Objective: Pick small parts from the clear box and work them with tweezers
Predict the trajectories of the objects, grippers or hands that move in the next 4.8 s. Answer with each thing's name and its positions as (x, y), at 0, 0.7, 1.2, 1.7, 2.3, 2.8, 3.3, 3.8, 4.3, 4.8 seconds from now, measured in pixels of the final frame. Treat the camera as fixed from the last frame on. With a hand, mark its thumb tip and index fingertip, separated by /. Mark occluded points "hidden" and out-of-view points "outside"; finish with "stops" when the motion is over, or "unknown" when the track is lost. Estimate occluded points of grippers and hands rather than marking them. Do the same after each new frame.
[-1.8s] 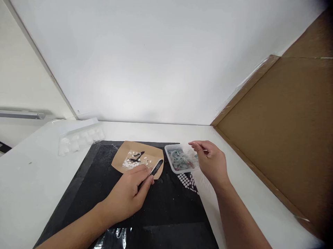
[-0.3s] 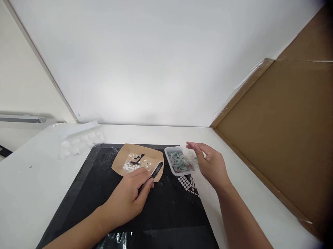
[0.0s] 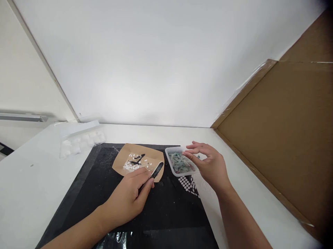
left hand: (152, 179)/(152, 191) (152, 179)/(152, 190) (152, 178)/(152, 189) (152, 179)/(152, 188) (152, 178)/(151, 188) (151, 178)/(150, 187) (149, 174)/(148, 182) (148, 173)/(148, 182) (149, 173)/(149, 181) (153, 177)/(153, 188)
right hand: (185, 151)/(187, 155) (184, 160)/(184, 163) (181, 165)/(185, 168) (186, 154)/(189, 157) (181, 157)/(182, 153) (168, 172)/(175, 172) (163, 171)/(163, 170) (165, 168)/(162, 171) (166, 165)/(163, 164) (164, 169)/(162, 171)

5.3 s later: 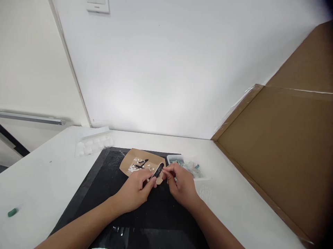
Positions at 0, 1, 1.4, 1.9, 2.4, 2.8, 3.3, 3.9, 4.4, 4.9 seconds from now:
black curved nail file: (153, 178) (153, 177) (154, 177) (154, 178) (155, 179) (154, 179) (158, 181) (158, 185) stops
left hand: (156, 177)/(154, 188) (157, 176)/(154, 189) (157, 177)/(154, 189) (158, 177)/(155, 189) (158, 178)/(156, 190) (157, 178)/(157, 188) (114, 145)/(119, 138) (124, 157)/(126, 157) (121, 152)/(120, 157) (116, 146)/(119, 142)
right hand: (165, 171)/(164, 175) (166, 169)/(165, 172) (165, 169)/(164, 174) (168, 169)/(166, 172) (166, 169)/(166, 164) (162, 169)/(164, 163) (174, 161)/(174, 158) (172, 162)/(173, 159) (171, 164)/(172, 161) (168, 165)/(169, 162)

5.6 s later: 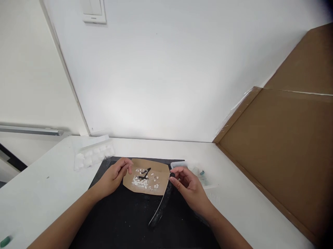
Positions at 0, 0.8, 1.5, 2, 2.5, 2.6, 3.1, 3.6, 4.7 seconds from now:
black curved nail file: (164, 203) (166, 201) (166, 200) (167, 200) (166, 200) (166, 200) (166, 200) (167, 200) (168, 192)
left hand: (130, 165)/(132, 170) (130, 168)/(136, 164) (138, 179)/(141, 182) (136, 181)/(142, 167) (135, 180)/(133, 158) (134, 178)/(131, 157) (133, 171)/(133, 159) (126, 167)/(128, 159) (127, 171)/(129, 172)
right hand: (172, 177)/(172, 173) (174, 176)/(173, 172) (174, 177)/(174, 172) (175, 177)/(174, 172) (175, 177)/(175, 173) (174, 177)/(174, 172) (174, 177)/(175, 173) (175, 177)/(175, 172) (178, 172)/(178, 168)

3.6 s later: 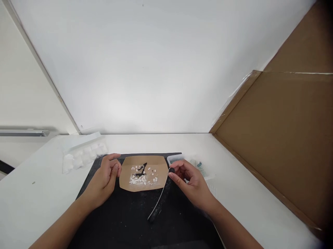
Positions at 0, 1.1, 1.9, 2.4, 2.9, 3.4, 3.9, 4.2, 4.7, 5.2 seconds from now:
black curved nail file: (163, 197) (164, 189) stops
left hand: (118, 166)/(120, 157) (120, 170)/(122, 171) (121, 175)/(127, 167) (123, 165)/(128, 164) (123, 167)/(128, 165) (121, 173)/(122, 174) (119, 179)/(123, 177) (118, 175)/(122, 174) (110, 165)/(112, 160) (120, 168)/(127, 163)

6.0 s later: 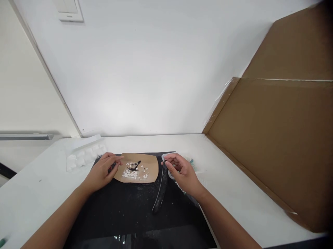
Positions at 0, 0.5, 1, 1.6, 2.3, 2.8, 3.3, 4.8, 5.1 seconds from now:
black curved nail file: (162, 189) (169, 166) (168, 167) (174, 175) (174, 175) (171, 172) (161, 170) (154, 170) (153, 170)
left hand: (118, 165)/(124, 158) (117, 163)/(121, 157) (116, 159)/(115, 153) (112, 157)/(110, 151) (115, 159)/(113, 153) (113, 157)/(117, 155) (156, 179)/(160, 173) (152, 176)/(151, 174) (151, 175)/(150, 173)
right hand: (166, 162)/(164, 159) (180, 151)/(181, 146) (180, 151)/(180, 147) (178, 153)/(178, 149) (176, 156)/(177, 152) (174, 159)/(175, 151) (173, 157)/(177, 154) (166, 161)/(168, 163) (162, 164)/(163, 166)

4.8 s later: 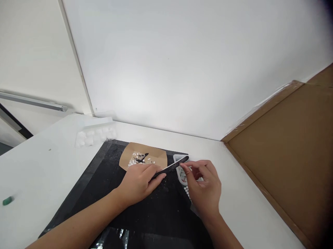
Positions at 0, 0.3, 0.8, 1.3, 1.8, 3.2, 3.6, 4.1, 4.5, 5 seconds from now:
right hand: (182, 164)/(183, 166) (178, 166)/(178, 168) (179, 166)/(179, 168) (177, 167)/(177, 170) (179, 168)/(177, 167) (185, 164)/(182, 166) (185, 164)/(181, 166) (184, 164)/(181, 165) (177, 168)/(174, 168) (181, 166)/(178, 166)

